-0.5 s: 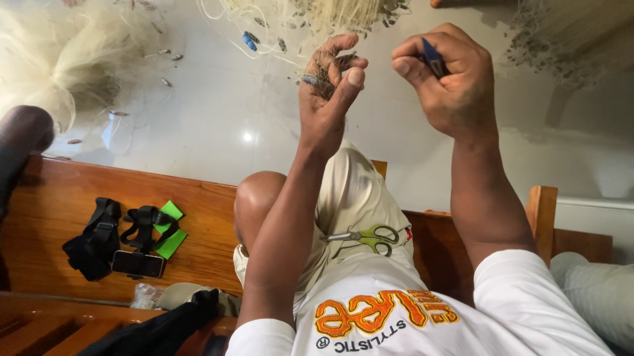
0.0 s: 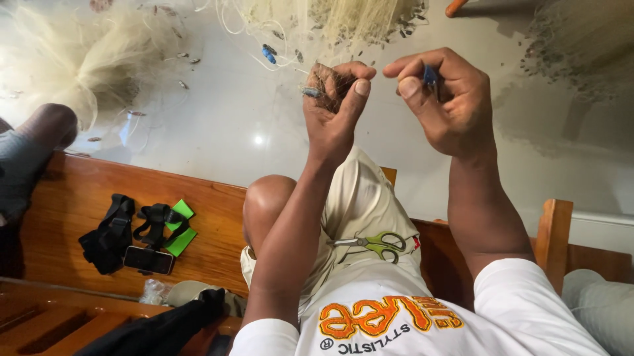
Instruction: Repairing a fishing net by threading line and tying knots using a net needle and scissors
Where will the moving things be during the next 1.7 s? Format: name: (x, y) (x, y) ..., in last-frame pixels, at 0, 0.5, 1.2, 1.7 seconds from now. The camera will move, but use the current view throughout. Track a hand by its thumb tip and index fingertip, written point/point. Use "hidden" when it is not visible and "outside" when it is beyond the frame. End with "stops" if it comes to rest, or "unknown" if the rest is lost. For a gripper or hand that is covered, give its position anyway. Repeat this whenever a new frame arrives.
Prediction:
blue net needle: (431, 77) (420, 64) (419, 61) (403, 75)
left hand: (361, 84)/(333, 98) (355, 84)/(325, 92) (359, 81)/(326, 92) (355, 74)/(347, 78)
right hand: (405, 78)/(401, 79) (390, 70)/(385, 78) (388, 67)/(382, 76) (390, 92)/(375, 70)

